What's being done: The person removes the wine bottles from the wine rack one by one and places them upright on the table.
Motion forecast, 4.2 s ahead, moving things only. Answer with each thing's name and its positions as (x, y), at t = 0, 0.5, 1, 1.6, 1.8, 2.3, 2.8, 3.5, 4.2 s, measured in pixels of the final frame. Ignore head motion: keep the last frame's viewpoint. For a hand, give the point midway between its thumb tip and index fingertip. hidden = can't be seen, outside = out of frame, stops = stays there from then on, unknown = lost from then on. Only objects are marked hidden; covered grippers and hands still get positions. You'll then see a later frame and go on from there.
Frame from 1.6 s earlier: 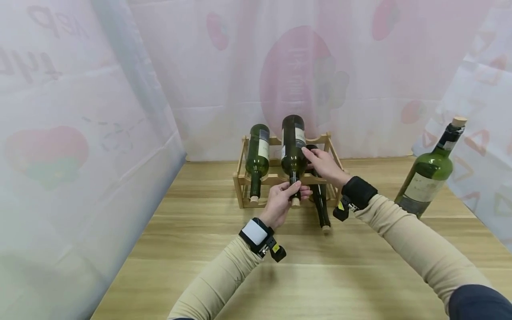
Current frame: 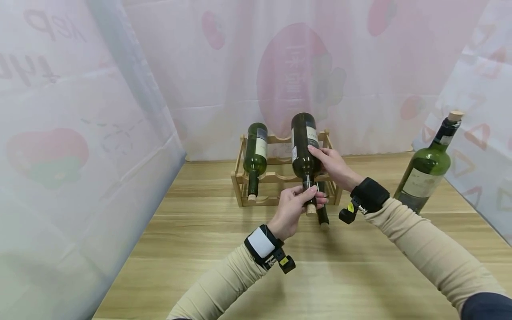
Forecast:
dark green wine bottle with label and cork: (306, 154) (311, 155) (319, 156) (329, 156) (331, 156) (336, 156) (342, 157) (351, 158) (358, 159)
left hand: (312, 187) (319, 189) (327, 190) (337, 193) (341, 192) (347, 193) (355, 194) (365, 196) (373, 197)
right hand: (302, 151) (309, 152) (315, 153) (326, 153) (328, 153) (334, 154) (338, 155) (348, 155) (356, 156)

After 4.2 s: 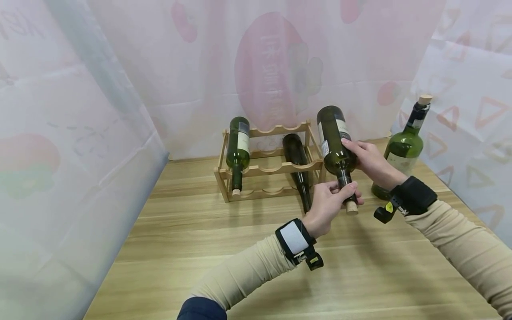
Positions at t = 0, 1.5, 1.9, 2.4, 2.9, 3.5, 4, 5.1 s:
dark green wine bottle with label and cork: (337, 148) (349, 149) (350, 150) (351, 150) (353, 152) (355, 152) (357, 153) (359, 157)
left hand: (351, 184) (357, 184) (357, 183) (352, 179) (334, 172) (340, 165) (342, 167) (341, 178)
right hand: (335, 146) (344, 168) (341, 169) (342, 169) (351, 157) (343, 151) (350, 138) (356, 128)

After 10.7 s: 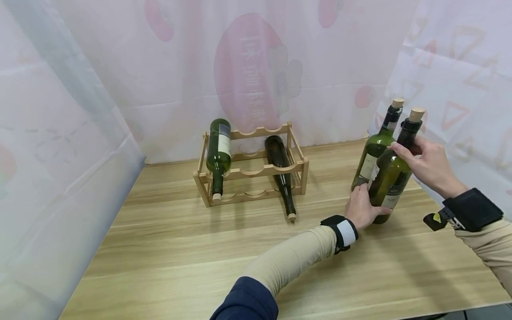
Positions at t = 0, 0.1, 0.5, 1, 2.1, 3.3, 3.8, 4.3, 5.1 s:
right hand: (387, 146) (387, 146) (388, 146) (388, 147) (389, 149) (390, 156) (399, 168) (399, 185) (349, 190)

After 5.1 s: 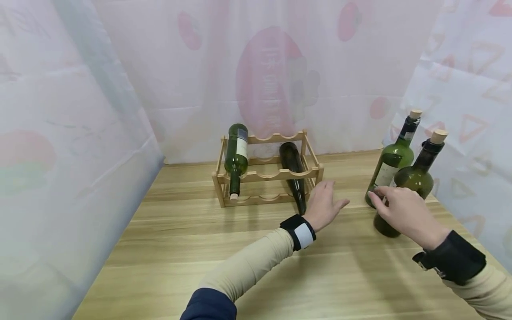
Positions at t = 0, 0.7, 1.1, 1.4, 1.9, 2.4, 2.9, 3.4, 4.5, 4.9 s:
left hand: (334, 190) (304, 186) (294, 186) (287, 187) (275, 188) (266, 190) (256, 193) (245, 197) (222, 185) (229, 177)
right hand: (364, 196) (337, 181) (330, 182) (324, 183) (318, 185) (315, 187) (314, 188) (314, 189) (308, 189) (300, 184)

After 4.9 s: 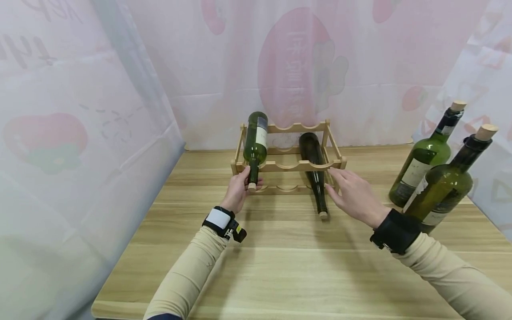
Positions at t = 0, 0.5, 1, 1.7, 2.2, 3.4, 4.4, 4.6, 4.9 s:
right hand: (320, 178) (314, 174) (306, 174) (291, 171) (280, 167) (260, 164) (258, 157) (258, 156) (257, 153)

